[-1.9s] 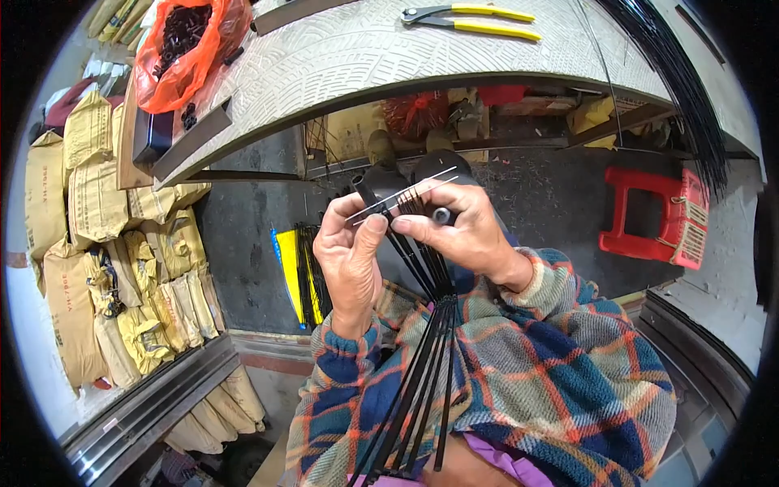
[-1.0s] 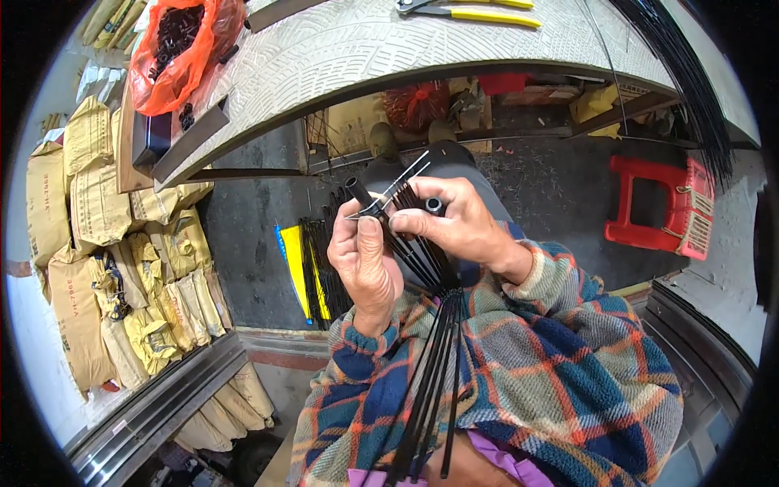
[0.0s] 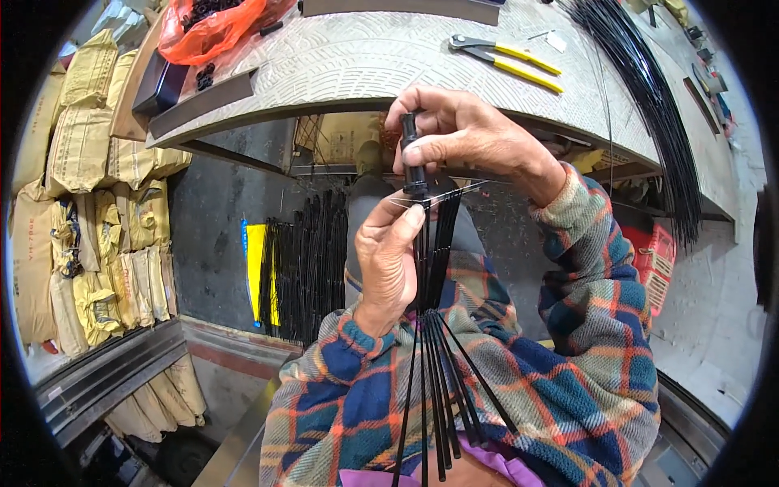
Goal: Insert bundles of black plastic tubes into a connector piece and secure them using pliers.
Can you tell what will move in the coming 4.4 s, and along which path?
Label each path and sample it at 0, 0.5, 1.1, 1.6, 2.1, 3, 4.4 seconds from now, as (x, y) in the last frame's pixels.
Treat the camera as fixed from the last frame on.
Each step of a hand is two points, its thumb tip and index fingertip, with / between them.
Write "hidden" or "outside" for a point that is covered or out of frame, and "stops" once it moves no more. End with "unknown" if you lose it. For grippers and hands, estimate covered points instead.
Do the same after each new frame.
bundle of thin black rods: (428, 313) (427, 314) (420, 314) (433, 309) (440, 305) (338, 245) (328, 258)
black cylindrical connector piece: (411, 152) (400, 153) (388, 162) (356, 177) (343, 186) (358, 187) (274, 212)
left hand: (416, 214)/(415, 188) (411, 211)/(404, 181) (396, 218)/(393, 188) (367, 226)/(376, 195) (362, 238)/(376, 197) (388, 251)/(338, 191) (295, 241)/(292, 215)
right hand: (405, 158)/(388, 127) (384, 169)/(406, 129) (406, 204)/(412, 104) (404, 225)/(404, 219) (387, 246)/(381, 233) (387, 239)/(397, 229) (331, 254)/(337, 236)

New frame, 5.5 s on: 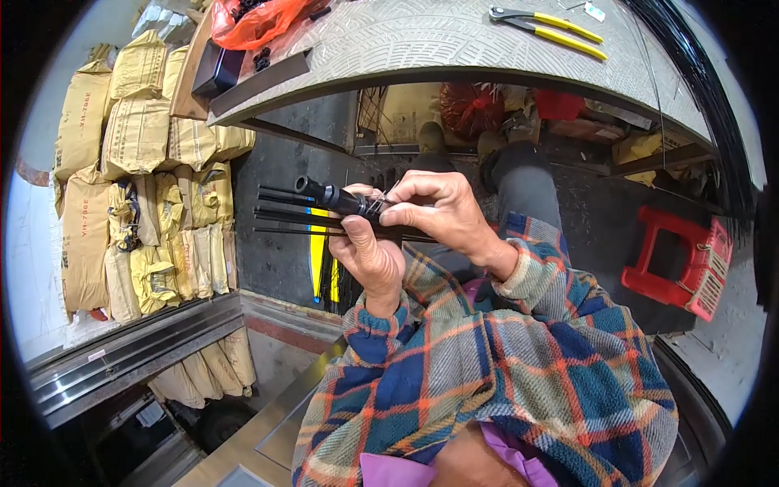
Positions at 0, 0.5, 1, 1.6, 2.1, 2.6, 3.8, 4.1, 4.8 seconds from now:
bundle of thin black rods: (377, 228) (376, 234) (374, 234) (370, 235) (372, 233) (370, 236) (436, 169) (424, 181) (404, 194)
black cylindrical connector piece: (329, 196) (333, 215) (330, 215) (324, 222) (325, 217) (323, 221) (440, 149) (429, 160) (410, 169)
yellow-handled pliers: (540, 24) (540, 24) (540, 24) (540, 24) (540, 24) (540, 24) (552, 24) (548, 23) (500, 122)
left hand: (345, 222)/(359, 190) (354, 244)/(375, 209) (340, 243)/(373, 205) (340, 255)/(371, 216) (338, 247)/(370, 210) (335, 248)/(370, 214) (465, 169)/(454, 160) (458, 178)/(448, 171) (441, 182)/(427, 173)
right hand: (387, 220)/(387, 206) (386, 240)/(400, 219) (383, 241)/(392, 223) (381, 251)/(395, 207) (381, 252)/(389, 207) (377, 248)/(390, 210) (568, 52)/(582, 39) (547, 46)/(559, 29) (530, 114)/(496, 83)

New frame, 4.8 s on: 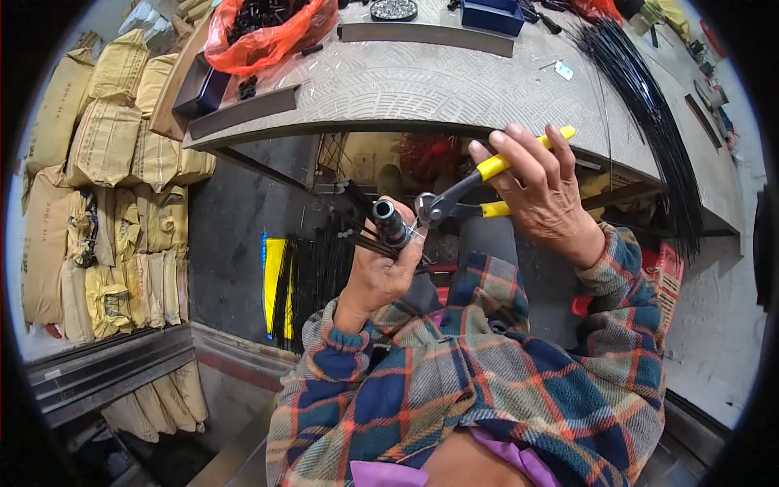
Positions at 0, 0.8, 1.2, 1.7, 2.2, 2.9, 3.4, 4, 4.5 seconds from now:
bundle of thin black rods: (383, 246) (409, 281) (425, 331) (423, 321) (409, 305) (384, 279) (359, 298) (359, 293) (359, 281)
black cylindrical connector piece: (389, 223) (403, 269) (438, 321) (444, 309) (430, 294) (405, 264) (354, 282) (348, 276) (335, 265)
yellow-handled pliers: (482, 191) (528, 255) (558, 347) (546, 337) (516, 316) (477, 276) (453, 242) (460, 267) (473, 233)
left hand: (417, 235)/(407, 228) (440, 272)/(426, 267) (459, 341)/(480, 299) (460, 345)/(487, 296) (458, 332)/(471, 284) (450, 296)/(430, 245) (421, 284)/(374, 220) (411, 267)/(375, 217) (393, 262)/(356, 196)
right hand: (500, 177)/(476, 151) (512, 249)/(503, 234) (545, 353)/(510, 331) (566, 334)/(524, 317) (558, 328)/(524, 284) (493, 283)/(483, 256) (428, 281)/(422, 258) (413, 287)/(424, 270) (467, 222)/(450, 199)

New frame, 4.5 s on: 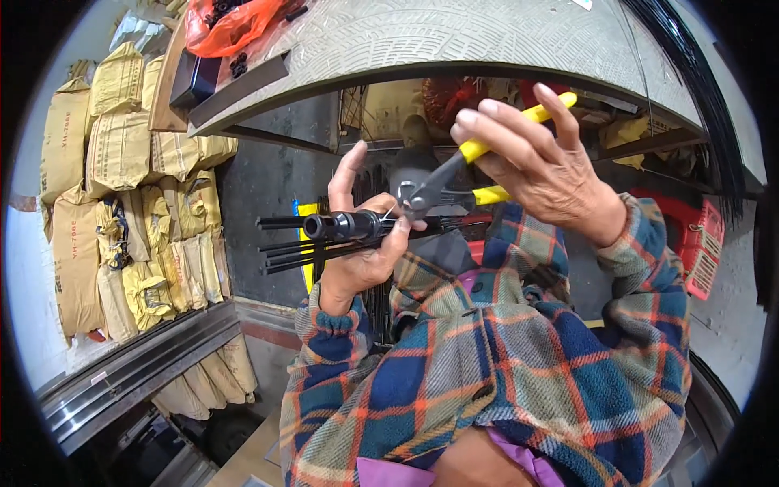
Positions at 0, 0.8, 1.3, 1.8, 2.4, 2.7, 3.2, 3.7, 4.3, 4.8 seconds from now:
bundle of thin black rods: (368, 241) (350, 265) (355, 247) (356, 239) (385, 218) (357, 219) (367, 237) (371, 202) (362, 163) (335, 168)
black cylindrical connector piece: (340, 226) (370, 249) (366, 231) (366, 217) (396, 167) (340, 183) (335, 205) (318, 171) (359, 145) (329, 144)
yellow-handled pliers: (473, 174) (495, 250) (482, 231) (474, 205) (479, 246) (458, 223) (469, 209) (440, 116) outside outside
left hand: (406, 217)/(354, 147) (431, 296)/(437, 217) (426, 277)/(430, 204) (391, 251)/(396, 186) (350, 202)/(435, 195) (320, 223)/(404, 187) (336, 238)/(394, 200) (306, 190)/(365, 152) (356, 180)/(382, 146) (327, 182)/(357, 150)
right hand: (488, 164)/(463, 138) (547, 296)/(491, 256) (529, 275)/(496, 212) (505, 214)/(482, 193) (512, 258)/(503, 278) (468, 253)/(467, 237) (483, 237)/(477, 208) (438, 159)/(450, 143) outside outside

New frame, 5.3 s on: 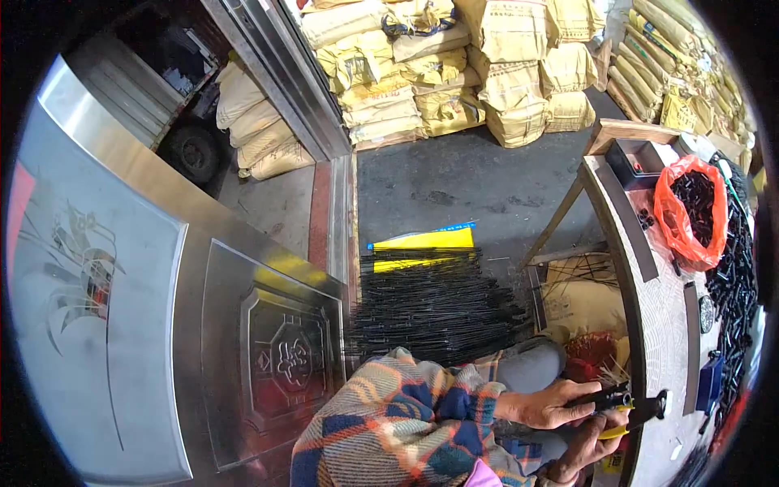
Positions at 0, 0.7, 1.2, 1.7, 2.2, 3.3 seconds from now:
bundle of thin black rods: (594, 399) (581, 421) (557, 369) (553, 399) (554, 399) (560, 396)
black cylindrical connector piece: (616, 399) (607, 424) (564, 379) (567, 401) (571, 397) (574, 383)
yellow-handled pliers: (626, 424) (620, 440) (591, 424) (582, 444) (581, 438) (633, 418)
left hand: (592, 408)/(605, 401) (578, 440)/(593, 422) (553, 394)/(567, 390) (560, 416)/(565, 409) (566, 417)/(578, 398) (571, 400)/(577, 388)
right hand: (603, 417)/(602, 415) (590, 431)/(593, 433) (572, 426)/(585, 412) (580, 462)/(596, 443) (582, 463)/(596, 446) (623, 431)/(636, 423)

